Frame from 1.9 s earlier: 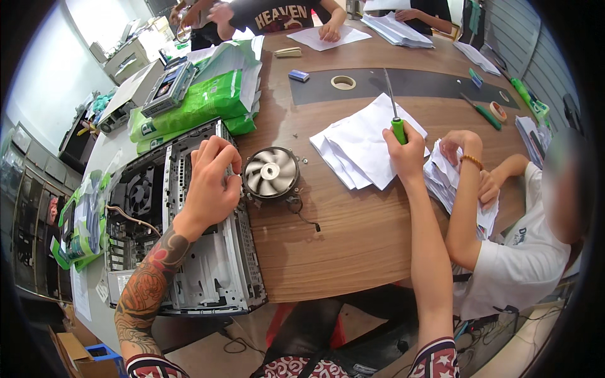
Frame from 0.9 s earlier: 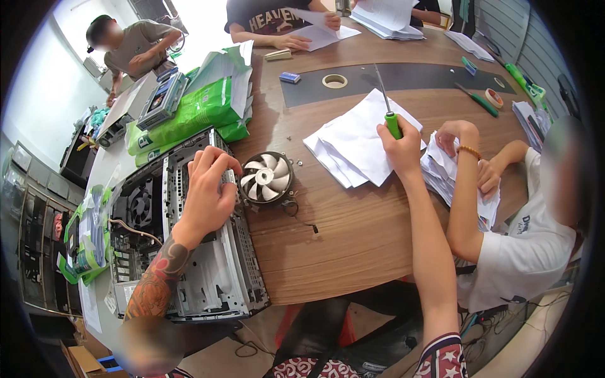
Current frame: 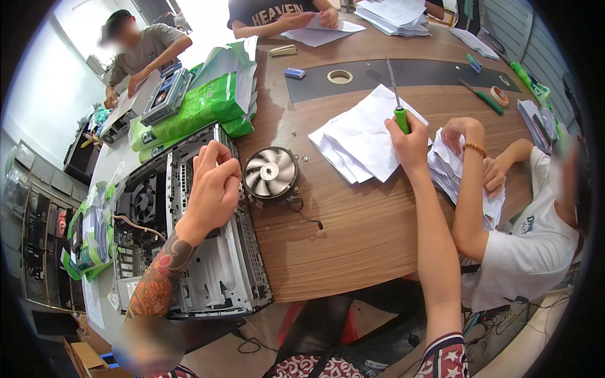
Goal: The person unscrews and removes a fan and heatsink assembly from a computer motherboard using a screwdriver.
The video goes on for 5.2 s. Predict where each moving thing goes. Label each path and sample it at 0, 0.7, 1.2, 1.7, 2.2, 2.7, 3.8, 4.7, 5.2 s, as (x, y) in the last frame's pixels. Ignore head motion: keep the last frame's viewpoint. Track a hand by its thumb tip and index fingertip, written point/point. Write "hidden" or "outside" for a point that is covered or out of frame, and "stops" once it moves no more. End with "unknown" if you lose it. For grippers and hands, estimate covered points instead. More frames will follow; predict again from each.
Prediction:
left hand: (234, 178)/(233, 180) (228, 182)/(241, 168) (231, 179)/(241, 172) (230, 179)/(241, 172) (232, 180)/(244, 170) (230, 181)/(246, 161) (231, 181)/(243, 165) stops

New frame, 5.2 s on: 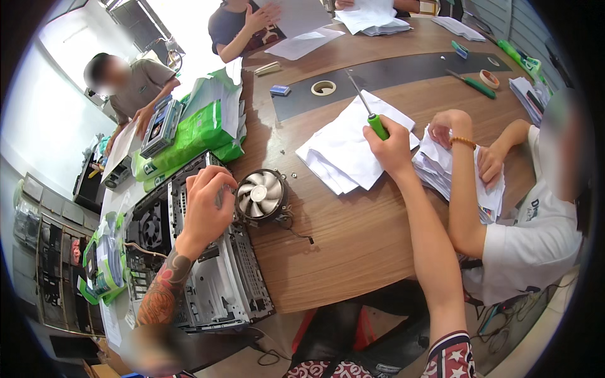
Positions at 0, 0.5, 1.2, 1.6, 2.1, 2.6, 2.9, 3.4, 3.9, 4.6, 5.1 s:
green-handled screwdriver: (372, 116) (351, 127) (353, 132) (349, 130) (356, 128) stops
small metal screw: hidden hidden hidden (280, 149) (292, 161) (293, 162) (290, 156) (284, 152) (277, 165) (265, 188) (263, 189)
left hand: (226, 189)/(232, 185) (264, 102)/(267, 101) (271, 108)/(270, 106) (278, 147)/(281, 144) (286, 159)/(290, 155) (290, 164)/(292, 159) (283, 155)/(289, 154) (277, 152)/(284, 148) (277, 148)/(280, 144) (255, 190)/(260, 185) (254, 193)/(260, 187)
right hand: (368, 127)/(376, 135) (355, 138)/(362, 141) (352, 143)/(360, 145) (350, 141)/(357, 142) (355, 140)/(364, 143) (355, 137)/(364, 139) unknown

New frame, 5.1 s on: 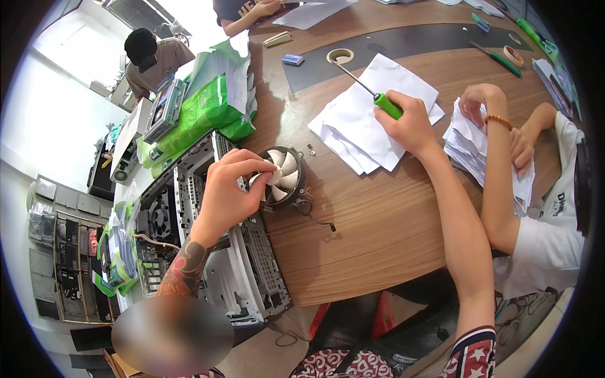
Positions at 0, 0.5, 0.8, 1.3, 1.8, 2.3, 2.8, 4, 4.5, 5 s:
green-handled screwdriver: (378, 97) (378, 97) (379, 98) (378, 98) (379, 96) (384, 96) (381, 96) (385, 81) (415, 86) (569, 258)
left hand: (266, 176)/(272, 169) (264, 174)/(272, 169) (264, 175)/(274, 169) (238, 183)/(248, 167) (232, 177)/(236, 173) (239, 136)/(247, 134) (266, 150)/(275, 138) (260, 167)/(270, 149) (267, 159)/(274, 149) (261, 156)/(266, 151)
right hand: (379, 109)/(387, 111) (378, 109)/(385, 109) (379, 110)/(386, 109) (379, 109)/(386, 110) (380, 107)/(390, 110) (381, 109)/(391, 112) (379, 108)/(388, 110) (377, 96)/(389, 94) (400, 90)/(410, 91) unknown

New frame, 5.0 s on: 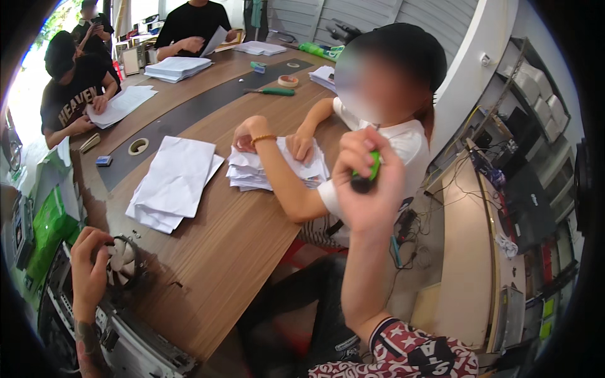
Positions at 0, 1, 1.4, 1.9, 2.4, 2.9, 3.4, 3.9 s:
green-handled screwdriver: (367, 167) (189, 198) (190, 198) (193, 203) (195, 205) (198, 198) stops
left hand: (103, 251)/(105, 245) (108, 248)/(111, 245) (108, 249)/(110, 246) (107, 251)/(109, 245) (106, 256)/(116, 246) (103, 251)/(109, 250) (100, 250)/(110, 248) (101, 250)/(117, 233)
right hand: (374, 129)/(377, 142) (194, 206)/(202, 195) (194, 206)/(202, 199) (193, 210)/(199, 202) (193, 213)/(200, 206) (197, 208)/(202, 201) (199, 209)/(204, 202) (193, 208)/(199, 203)

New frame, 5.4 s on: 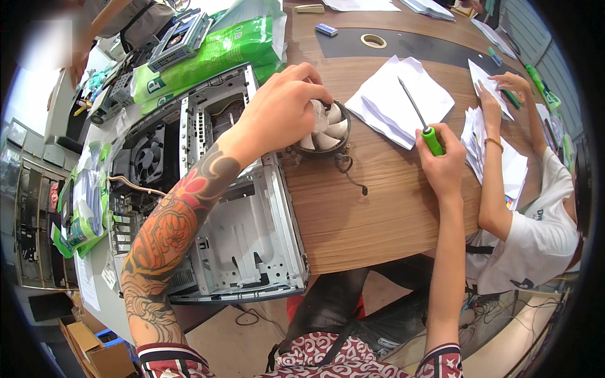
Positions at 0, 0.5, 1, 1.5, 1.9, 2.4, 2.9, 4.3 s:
green-handled screwdriver: (426, 130) (428, 130) (430, 129) (428, 130) (427, 129) (427, 129) (427, 129) (399, 278)
fan and heatsink assembly: (321, 128) (321, 128) (321, 128) (323, 129) (326, 141) (326, 141) (326, 141) (327, 156)
left hand: (301, 100)/(325, 100) (302, 103)/(327, 102) (299, 104)/(326, 100) (299, 100)/(318, 98) (298, 97)/(308, 98) (299, 97)/(318, 100) (303, 106)/(321, 112) (328, 175)/(348, 134)
right hand: (418, 134)/(427, 133) (421, 138)/(428, 133) (420, 137)/(427, 133) (418, 136)/(428, 138) (419, 135)/(428, 137) (419, 134)/(429, 137) (419, 134)/(429, 138) (391, 290)/(403, 282)

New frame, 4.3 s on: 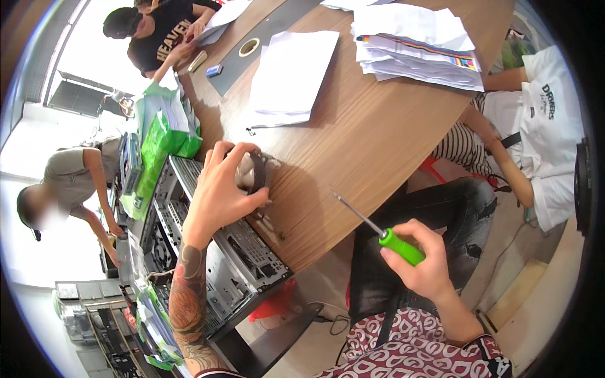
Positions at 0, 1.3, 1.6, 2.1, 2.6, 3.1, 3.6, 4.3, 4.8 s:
green-handled screwdriver: (386, 236) (361, 210) (365, 213) (363, 202) (421, 214) (471, 254) (452, 227) (417, 218) (387, 223)
fan and heatsink assembly: (253, 176) (314, 213) (319, 210) (326, 204) (327, 197) (326, 189) (307, 198) (294, 160) (294, 164)
left hand: (258, 191)/(251, 150) (313, 246)/(327, 185) (322, 239)/(326, 177) (332, 220)/(331, 160) (335, 207)/(339, 156) (332, 198)/(334, 149) (309, 203)/(305, 155) (287, 156)/(284, 119) (284, 166)/(286, 124)
right hand: (384, 252)/(393, 238) (322, 237)/(341, 237) (329, 229)/(342, 233) (331, 229)/(350, 217) (396, 221)/(397, 229) (446, 253)/(444, 260) (439, 235)/(437, 236) (411, 246)/(415, 205) (388, 244)/(393, 206)

